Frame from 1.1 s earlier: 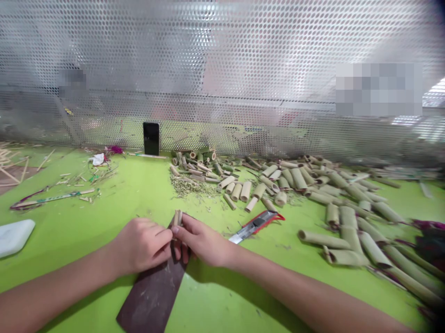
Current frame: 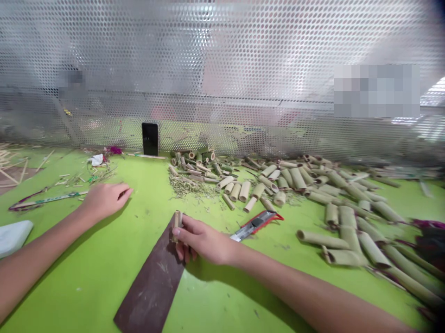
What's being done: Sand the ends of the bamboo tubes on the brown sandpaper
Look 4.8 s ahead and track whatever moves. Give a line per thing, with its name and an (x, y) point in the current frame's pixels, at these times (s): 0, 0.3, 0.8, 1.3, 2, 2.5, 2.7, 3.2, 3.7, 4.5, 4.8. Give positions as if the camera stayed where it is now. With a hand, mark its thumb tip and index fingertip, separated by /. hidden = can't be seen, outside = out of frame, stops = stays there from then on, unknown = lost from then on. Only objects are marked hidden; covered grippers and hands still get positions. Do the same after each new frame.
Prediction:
left hand: (130, 190)/(124, 198) (135, 197)/(129, 206) (151, 228)/(155, 231) (172, 247)/(163, 243) (172, 247)/(166, 242) (169, 238)/(169, 238) (167, 235)/(169, 234) (164, 230)/(169, 232) (165, 230)/(166, 232) (166, 234)/(164, 235) (166, 236)/(164, 234)
right hand: (169, 229)/(177, 236) (170, 229)/(177, 236) (166, 232)/(175, 237) (162, 240)/(174, 240) (163, 240)/(172, 239) (164, 235)/(173, 235) (164, 233)/(173, 233) (168, 236)/(177, 230) stops

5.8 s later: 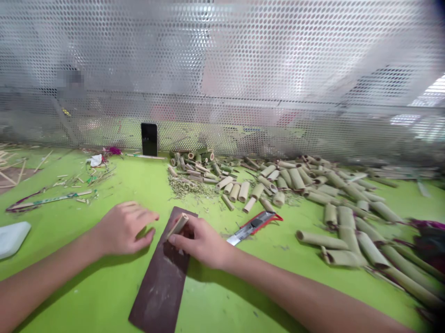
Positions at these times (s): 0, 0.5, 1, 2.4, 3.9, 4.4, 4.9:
left hand: (156, 227)/(158, 224) (163, 240)/(164, 241) (166, 238)/(164, 240) (165, 237)/(160, 243) (168, 245)/(159, 255) (164, 246)/(156, 258) (150, 223)/(139, 236)

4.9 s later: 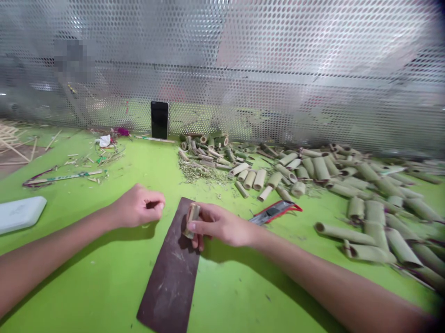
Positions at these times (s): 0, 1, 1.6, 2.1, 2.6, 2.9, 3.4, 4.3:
left hand: (162, 205)/(151, 218) (181, 225)/(176, 226) (181, 230)/(177, 230) (179, 224)/(169, 229) (169, 216)/(166, 216) (182, 229)/(175, 230) (182, 228)/(177, 230) (168, 207)/(160, 219)
right hand: (184, 227)/(187, 227) (183, 216)/(185, 223) (181, 217)/(187, 225) (180, 222)/(188, 234) (181, 218)/(184, 225) (181, 216)/(187, 228) (180, 212)/(186, 223) (182, 219)/(186, 229)

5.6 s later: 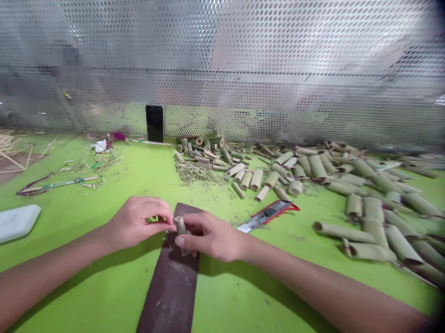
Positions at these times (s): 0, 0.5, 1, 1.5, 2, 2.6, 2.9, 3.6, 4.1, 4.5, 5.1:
short bamboo tube: (181, 234) (182, 234) (181, 235) (181, 234) (182, 223) (183, 225) (182, 225) (179, 224) (195, 198) (192, 205) (175, 243)
left hand: (177, 227)/(174, 228) (178, 225)/(178, 224) (177, 228)/(176, 231) (180, 225)/(176, 228) (183, 225)/(173, 221) (176, 217)/(170, 231) (180, 227)/(172, 233) (172, 227)/(166, 236) (142, 185)/(138, 196) (121, 169)/(115, 175) (175, 232)/(189, 227)
right hand: (172, 245)/(181, 244) (172, 247)/(181, 244) (174, 248)/(187, 246) (169, 249)/(182, 244) (174, 232)/(179, 229) (183, 228)/(185, 228) (183, 228)/(187, 229) (178, 233)/(181, 229) (191, 203)/(191, 200) (191, 211)/(187, 204) (172, 255)/(169, 246)

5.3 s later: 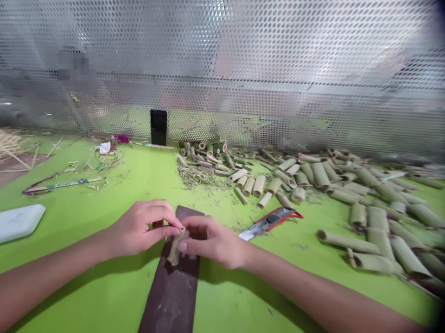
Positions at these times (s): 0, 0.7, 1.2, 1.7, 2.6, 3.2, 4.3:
short bamboo tube: (177, 246) (179, 238) (180, 239) (197, 200) (186, 219) (179, 232) (172, 251)
brown sandpaper sheet: (175, 276) (175, 276) (175, 276) (175, 276) (175, 276) (175, 276) (164, 274)
left hand: (179, 230)/(181, 229) (174, 226)/(182, 224) (170, 225)/(174, 230) (154, 193)/(155, 195) (174, 226)/(171, 231) (179, 217)/(168, 234) (164, 262)/(181, 210)
right hand: (175, 253)/(176, 245) (178, 238)/(178, 239) (176, 239)/(177, 239) (199, 197)/(199, 205) (183, 218)/(184, 226) (180, 239)/(178, 230) (183, 249)/(183, 252)

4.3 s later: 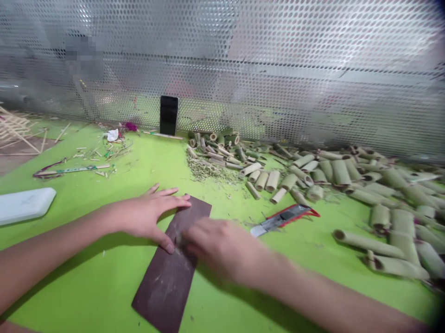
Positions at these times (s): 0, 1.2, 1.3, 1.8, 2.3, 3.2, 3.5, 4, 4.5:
short bamboo tube: (181, 240) (187, 225) (187, 226) (180, 245) (183, 231) (189, 212) (176, 246) (175, 253) (180, 238)
left hand: (173, 250)/(189, 201) (169, 252)/(187, 199) (171, 253)/(187, 200) (171, 258)/(190, 201) (170, 256)/(189, 200) (164, 263)/(185, 194) stops
right hand: (191, 239)/(191, 242) (191, 233)/(194, 235) (193, 230)/(194, 232) (193, 233)/(195, 235) (188, 228)/(182, 223) (190, 224)/(186, 224) (185, 234)/(183, 233) (184, 243)/(179, 240) (187, 235)/(185, 237)

